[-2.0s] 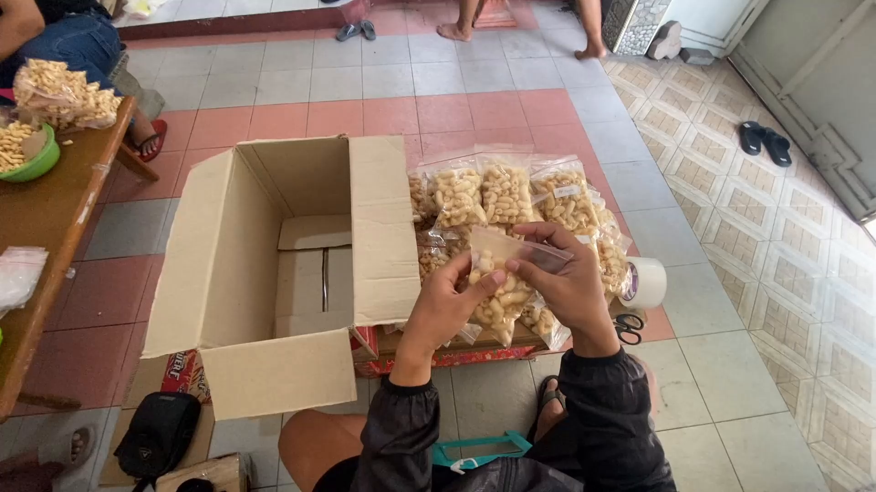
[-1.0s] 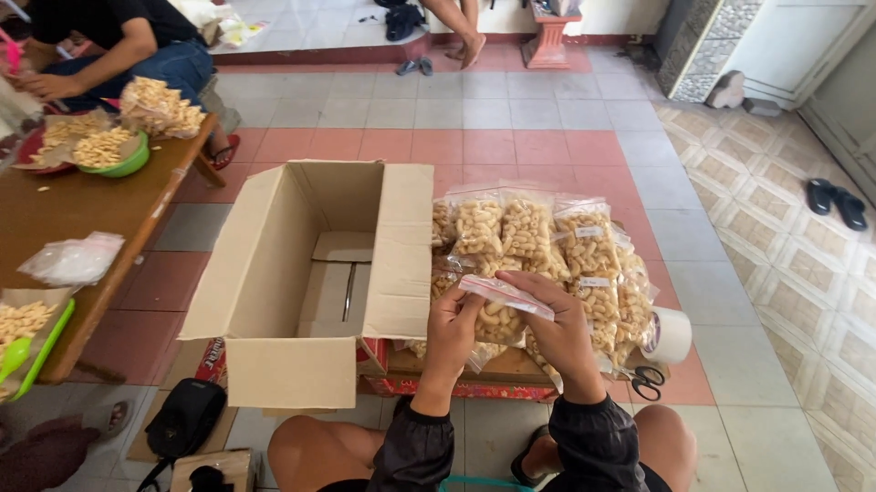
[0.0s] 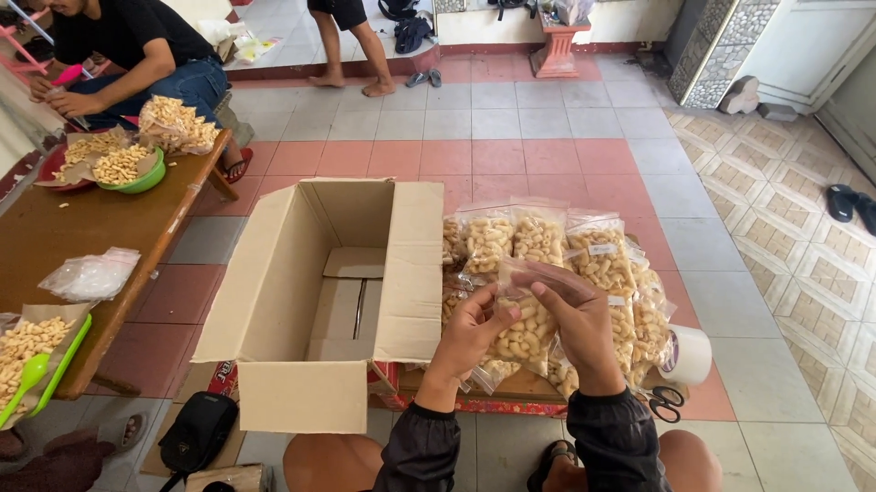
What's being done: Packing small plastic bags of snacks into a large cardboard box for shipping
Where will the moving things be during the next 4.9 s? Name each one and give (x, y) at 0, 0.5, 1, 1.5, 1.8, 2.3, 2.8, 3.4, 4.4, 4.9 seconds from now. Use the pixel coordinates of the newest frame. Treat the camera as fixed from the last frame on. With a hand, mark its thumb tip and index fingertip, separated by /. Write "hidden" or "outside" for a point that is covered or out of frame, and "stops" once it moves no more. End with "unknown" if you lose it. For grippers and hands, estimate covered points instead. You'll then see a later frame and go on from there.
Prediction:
small zip bag of snacks: (526, 317) (486, 326) (488, 307) (521, 299) (500, 291) (484, 295) (472, 284) (457, 304) (301, 293) (311, 338)
left hand: (520, 311)/(518, 292) (480, 295)/(484, 286) (482, 284)/(487, 270) (499, 305)/(500, 269) (509, 316)/(493, 273) (485, 311)/(468, 277) (480, 303)/(466, 271) (460, 340)/(449, 280) (282, 383)/(296, 394) (290, 379)/(301, 389)
right hand: (522, 286)/(522, 268) (493, 315)/(478, 308) (495, 335)/(501, 287) (542, 312)/(527, 295) (536, 300)/(513, 293) (489, 316)/(537, 242) (474, 314)/(494, 263) (464, 313)/(461, 280) (315, 311)/(301, 281) (318, 338)/(319, 337)

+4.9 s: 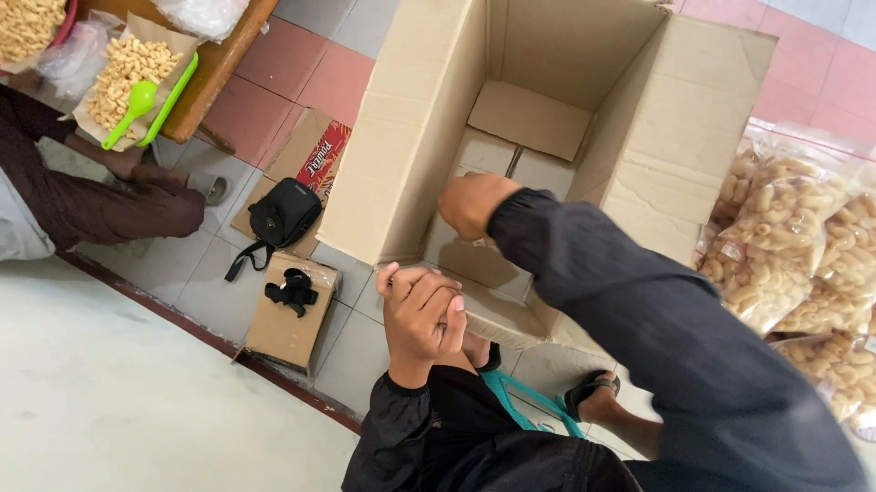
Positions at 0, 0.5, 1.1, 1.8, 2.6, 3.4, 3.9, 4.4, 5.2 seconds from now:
small zip bag of snacks: (479, 233) (451, 250) (449, 252) (460, 264) stops
small zip bag of snacks: (786, 205) (786, 205) (786, 205) (786, 205) (786, 205) (786, 205) (806, 213) (859, 302) (860, 401)
left hand: (460, 293)/(459, 300) (459, 290)/(461, 295) (469, 293)/(463, 301) (476, 270)/(467, 280) (572, 308)/(564, 315) (744, 352)/(724, 318) (797, 390)/(776, 371) (875, 383)/(835, 326) outside
right hand: (466, 219)/(466, 216) (453, 244)/(460, 238) (445, 216)/(455, 223) (583, 236)/(574, 209) (799, 447)/(793, 421) outside (788, 251)/(801, 238) outside outside

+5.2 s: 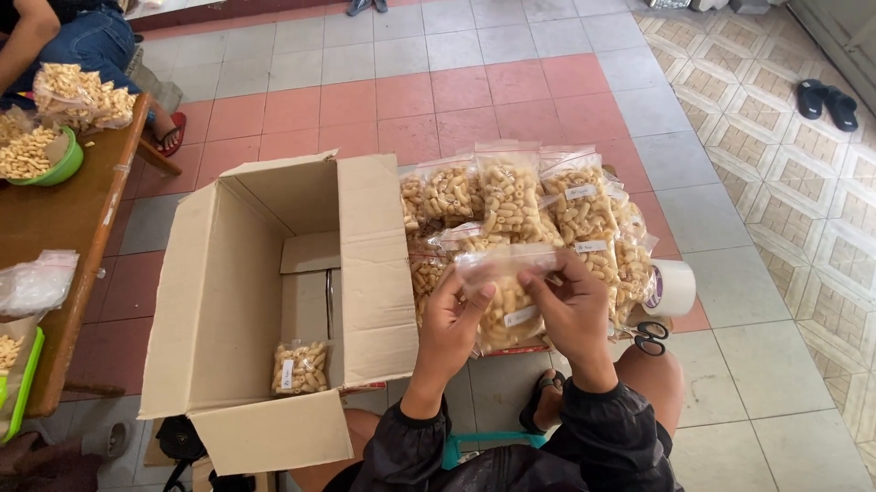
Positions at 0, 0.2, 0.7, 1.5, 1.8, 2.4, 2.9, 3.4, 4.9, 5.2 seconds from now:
small zip bag of snacks: (506, 297) (499, 293) (492, 292) (496, 312) (500, 315) (493, 308) (491, 308) (492, 310) (490, 312) (500, 316)
left hand: (494, 286)/(499, 266) (481, 289)/(493, 277) (469, 282)/(481, 294) (478, 288)/(477, 310) (479, 294)/(484, 312) (468, 289)/(479, 303) (464, 293)/(476, 305) (465, 295)/(475, 308) (471, 282)/(488, 285) (467, 280)/(488, 289)
right hand: (518, 277)/(526, 272) (508, 282)/(518, 277) (534, 267)/(572, 232) (515, 290)/(516, 272) (525, 291)/(529, 275) (520, 287)/(523, 263) (525, 287)/(523, 282) (499, 304)/(505, 277) (530, 284)/(525, 279) (542, 281)/(539, 285)

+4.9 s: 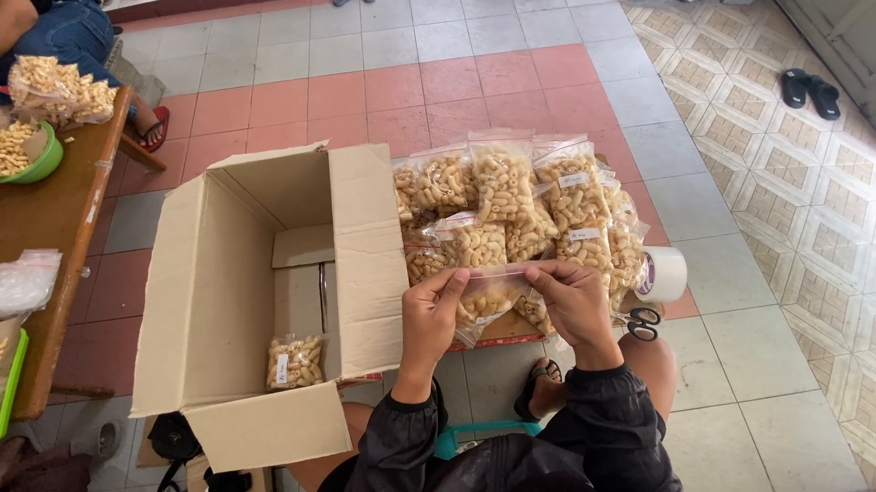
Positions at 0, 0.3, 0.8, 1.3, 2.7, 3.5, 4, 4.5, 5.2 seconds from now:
small zip bag of snacks: (487, 301) (497, 305) (488, 315) (476, 312) (273, 251) (298, 324) (294, 319) (292, 326) (295, 317)
left hand: (468, 271)/(485, 273) (464, 269)/(485, 277) (490, 286)/(495, 303) (450, 280)/(434, 280) (294, 324)/(246, 293) (238, 350)/(191, 336) (233, 354)/(191, 334) (234, 355)/(194, 332) (254, 344)/(209, 329)
right hand: (527, 272)/(521, 268) (538, 269)/(535, 273) (489, 310)/(488, 304) (461, 352)/(482, 273) (300, 265)/(269, 227) (301, 313)/(310, 315) (299, 309)/(308, 303) (298, 319)/(309, 312) (289, 311)/(293, 302)

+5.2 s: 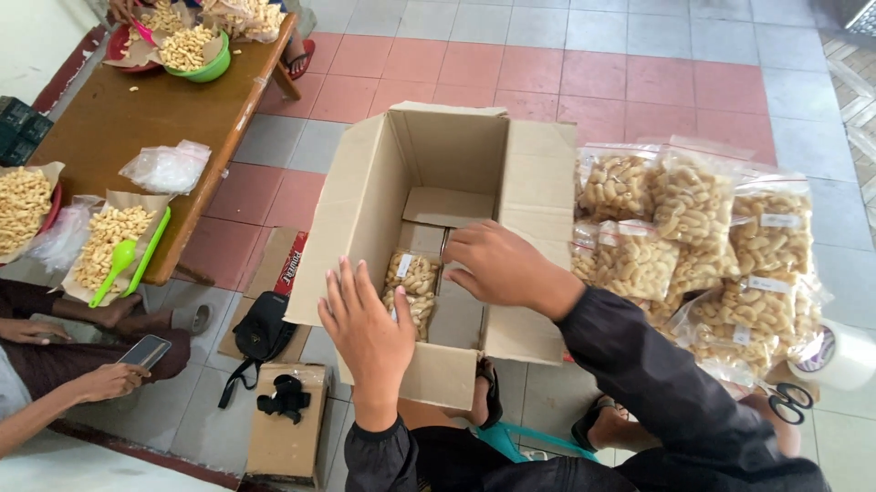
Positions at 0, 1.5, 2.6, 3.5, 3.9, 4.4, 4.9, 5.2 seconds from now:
small zip bag of snacks: (773, 230) (773, 230) (768, 234) (774, 318) (710, 331) (702, 339) (691, 335) (695, 335)
left hand: (399, 292)/(363, 265) (653, 419)/(662, 405) (635, 415)/(642, 403) (763, 331)/(743, 291) (730, 303)/(740, 306) (709, 325)/(716, 314) (683, 319)/(680, 333) (685, 323)/(679, 335)
right hand: (446, 272)/(447, 264) (793, 314)/(834, 301) (775, 244)/(835, 231) (779, 367)/(840, 327) (738, 392)/(754, 324) (747, 331)/(746, 332) (713, 338)/(731, 316) (766, 338)/(786, 305)

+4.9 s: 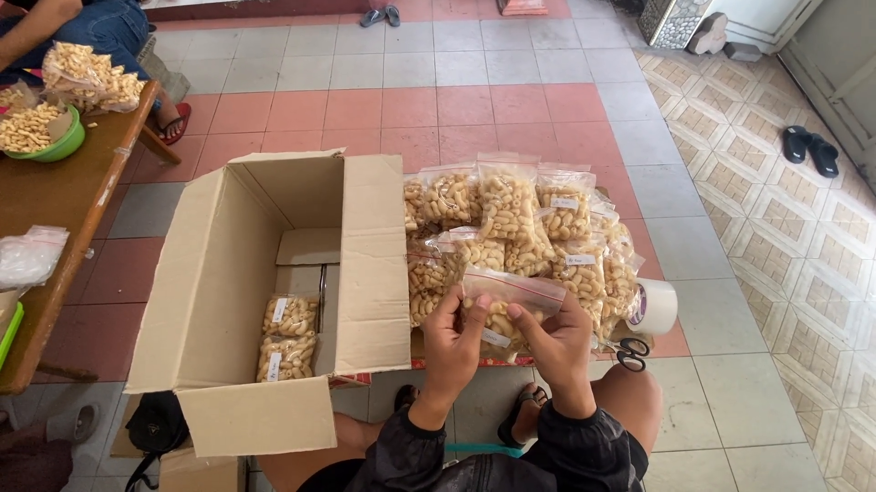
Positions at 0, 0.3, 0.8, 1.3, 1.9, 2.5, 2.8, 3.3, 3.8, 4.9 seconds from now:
small zip bag of snacks: (504, 312) (505, 311) (497, 313) (495, 314) (501, 314) (488, 310) (492, 310) (490, 307) (484, 299) (481, 316)
left hand: (481, 299)/(486, 311) (482, 302)/(484, 313) (466, 301)/(476, 298) (469, 303)/(479, 303) (472, 304)/(478, 308) (459, 300)/(467, 302) (460, 299)/(469, 296) (457, 300)/(458, 284) (463, 283)/(453, 262) (451, 268)/(463, 270)
right hand: (513, 309)/(524, 288) (546, 300)/(556, 271) (530, 298)/(517, 292) (527, 300)/(525, 300) (504, 313)/(508, 297) (523, 301)/(525, 296) (540, 300)/(539, 303) (508, 303)/(529, 272) (509, 303)/(531, 281) (466, 357)/(501, 280)

